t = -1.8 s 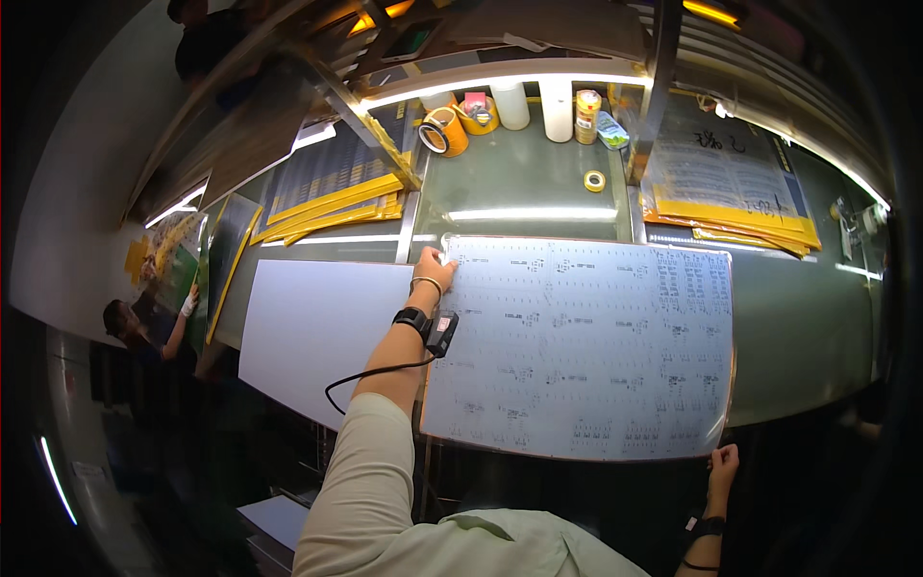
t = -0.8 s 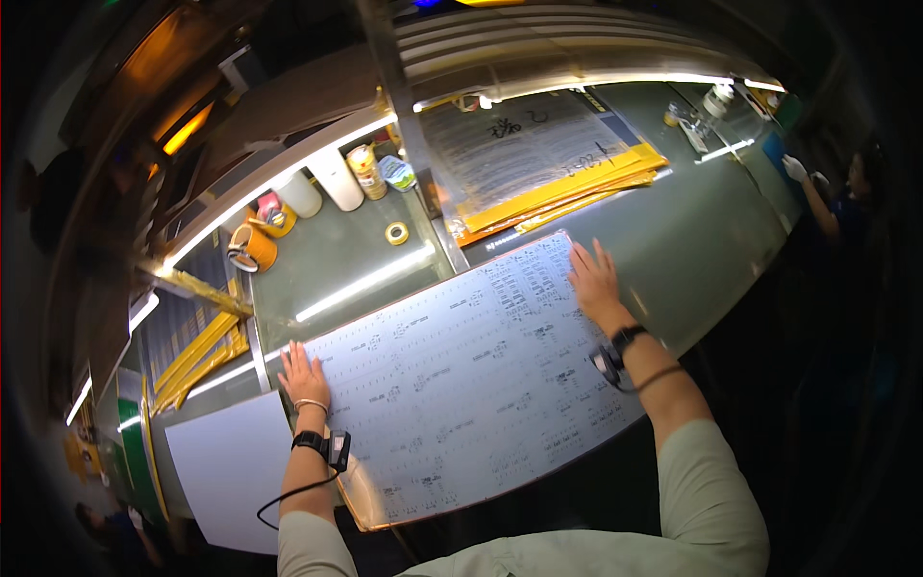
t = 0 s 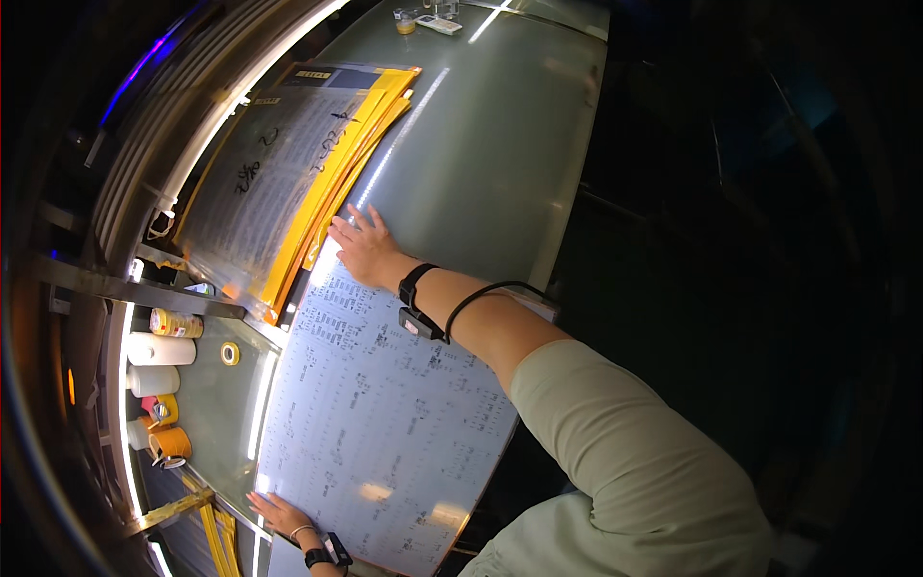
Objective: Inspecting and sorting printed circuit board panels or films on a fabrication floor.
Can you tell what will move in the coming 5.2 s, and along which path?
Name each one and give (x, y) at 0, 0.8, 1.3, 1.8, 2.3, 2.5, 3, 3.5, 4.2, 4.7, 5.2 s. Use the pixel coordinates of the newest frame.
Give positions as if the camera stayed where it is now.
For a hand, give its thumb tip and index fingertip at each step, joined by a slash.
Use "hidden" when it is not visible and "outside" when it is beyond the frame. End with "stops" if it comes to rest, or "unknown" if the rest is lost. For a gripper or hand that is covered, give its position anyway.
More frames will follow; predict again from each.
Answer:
white panel covered with printed film: (382, 418) (384, 407) (384, 402) (72, 459) hidden hidden hidden hidden hidden hidden hidden
plain white copper-edged panel: outside outside outside outside (333, 576) outside hidden hidden outside outside outside
left hand: (269, 497)/(251, 494) (419, 561)/(431, 565) (419, 561)/(423, 552) outside outside outside unknown
right hand: (336, 256)/(333, 227) (545, 299)/(547, 307) (598, 296)/(557, 268) (153, 414)/(123, 378) unknown

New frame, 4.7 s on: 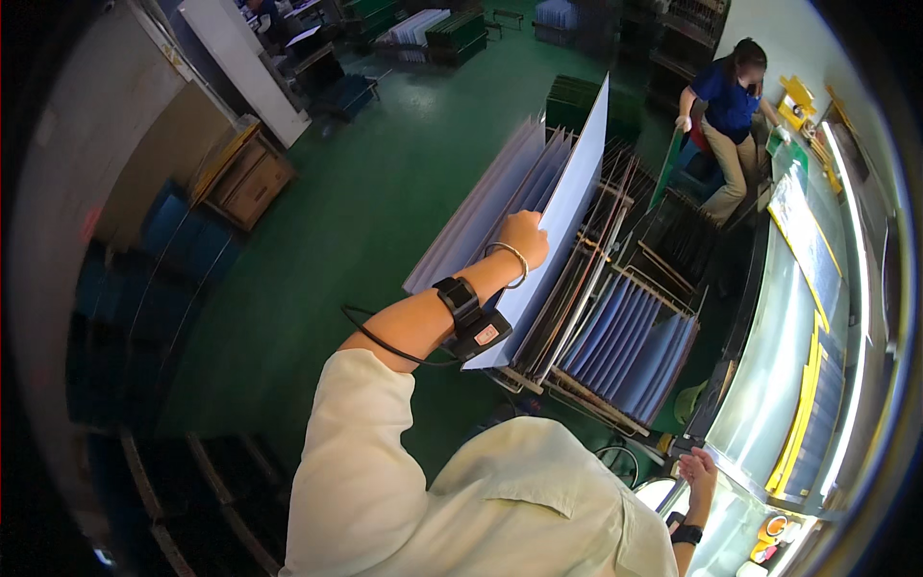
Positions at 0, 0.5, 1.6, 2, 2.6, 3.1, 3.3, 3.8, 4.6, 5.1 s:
plain white copper-edged panel: (560, 231) (564, 240) (600, 250) stops
glossy white copper-edged panel: hidden hidden (557, 187) (629, 117) (817, 311) (753, 542) (633, 574) (635, 550) stops
white copper-edged circuit panel: (862, 416) (862, 416) (862, 416) (862, 416) (862, 416) (862, 416) (862, 416) (862, 416) (864, 414) (809, 422)
left hand: (546, 232)/(534, 231) (563, 223)/(549, 220) (561, 126)/(536, 133) (534, 81)/(464, 114) (728, 274)/(731, 254) (821, 453)/(814, 452) outside/(728, 570) (671, 513)/(692, 506) (692, 491)/(696, 491) (771, 351)/(768, 369)
right hand: (696, 456)/(695, 449) (691, 464)/(688, 458) (644, 387)/(636, 382) (643, 271)/(615, 254) (761, 504)/(770, 501) (622, 571)/(629, 564) (566, 545)/(563, 538) (591, 536)/(587, 520) (829, 470)/(836, 461) (755, 535)/(764, 521)

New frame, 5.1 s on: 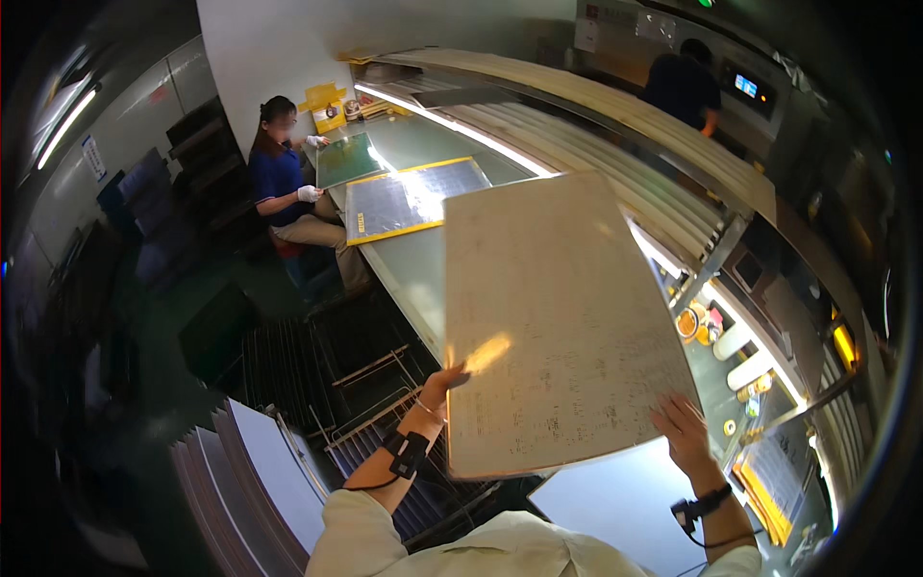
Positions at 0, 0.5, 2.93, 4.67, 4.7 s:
white copper-edged circuit panel: (562, 329) (476, 363) (503, 367) stops
clear film with sparse black print: (562, 329) (476, 363) (634, 489) (643, 512) (645, 512)
left hand: (451, 364)/(475, 363) (456, 444)/(459, 433) (513, 514)/(514, 513) (503, 482)/(499, 479) (514, 480)/(511, 477)
right hand: (668, 420)/(657, 410) (479, 502)/(484, 481) outside outside outside

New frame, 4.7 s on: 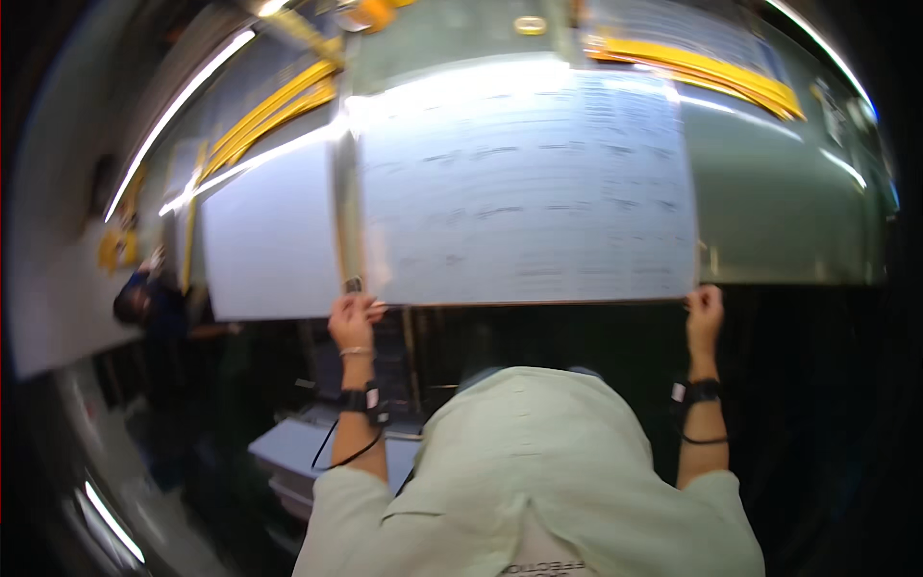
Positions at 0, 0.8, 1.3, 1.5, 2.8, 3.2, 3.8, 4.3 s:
left hand: (356, 301)/(356, 300) (379, 297)/(371, 295) (373, 299)/(384, 307) (381, 300)/(389, 308) (376, 289)/(376, 296) (354, 184)/(374, 191) (371, 137)/(371, 115) (376, 137)/(371, 118)

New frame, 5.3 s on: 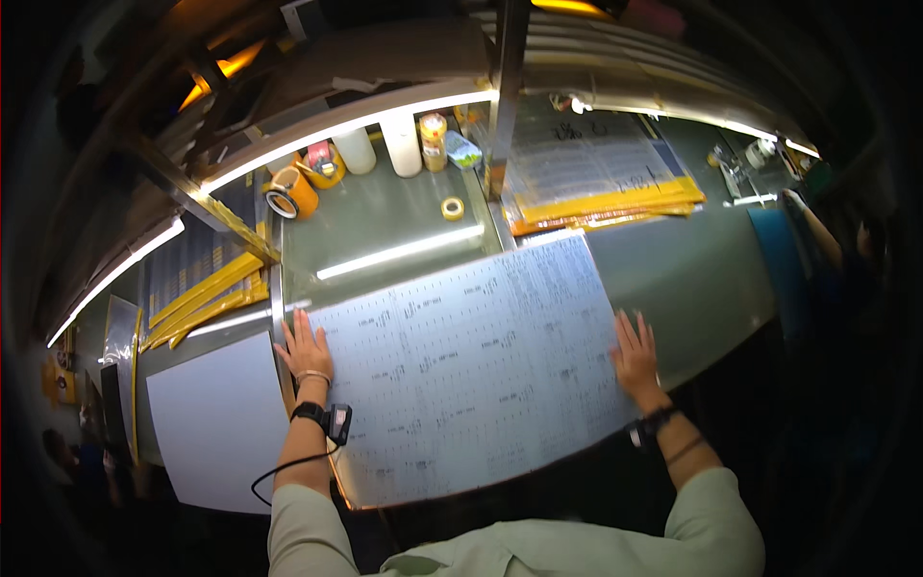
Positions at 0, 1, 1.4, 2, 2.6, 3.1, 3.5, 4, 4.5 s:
glossy white copper-edged panel: (461, 372) (445, 396) (466, 334) (424, 392) stops
white copper-edged circuit panel: (216, 421) (216, 421) (224, 442) (226, 450) (176, 503) (206, 457) (198, 470) outside hidden
clear film with dense grid print: hidden hidden hidden hidden (176, 502) (208, 452) (196, 465) (99, 399) (161, 505)
left hand: (321, 334)/(302, 316) (309, 501)/(333, 497) (261, 505)/(282, 496) (256, 512)/(254, 502) (210, 554)/(199, 506) (259, 506)/(253, 476) (235, 487)/(231, 480) outside unknown
right hand: (615, 351)/(621, 322) (569, 432)/(546, 423) (551, 194)/(554, 181) (312, 362)/(316, 369) (252, 505)/(230, 525) (305, 492)/(293, 483) (253, 476)/(251, 475) (88, 348)/(91, 355) (114, 479)/(118, 477)

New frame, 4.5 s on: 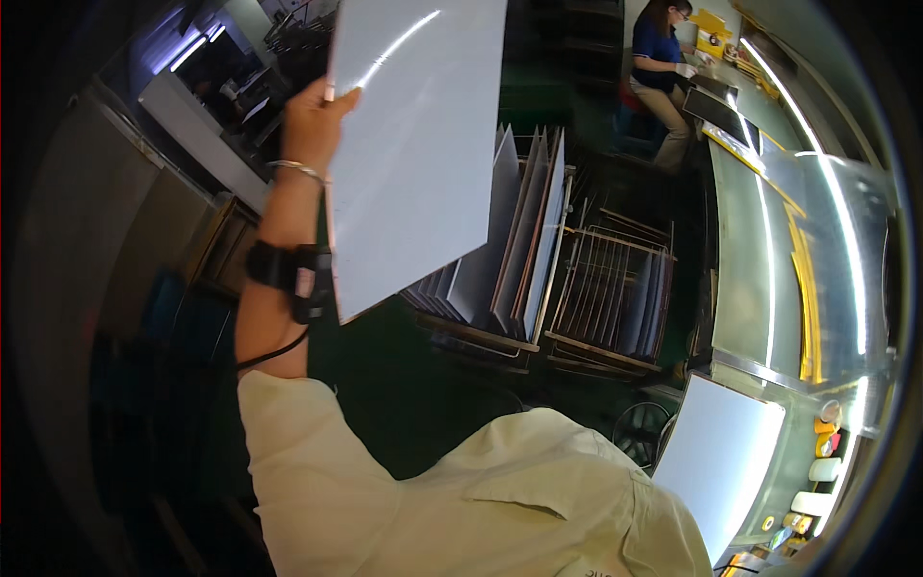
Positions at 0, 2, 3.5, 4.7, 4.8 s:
white copper-edged circuit panel: (415, 137) (526, 207) hidden hidden hidden
clear film with dense grid print: (815, 288) (752, 425) (676, 511) (682, 496) (683, 494)
left hand: (359, 91)/(360, 84) (695, 301)/(682, 351) (681, 356)/(678, 354) (676, 371)/(676, 366) (675, 372)/(676, 367)

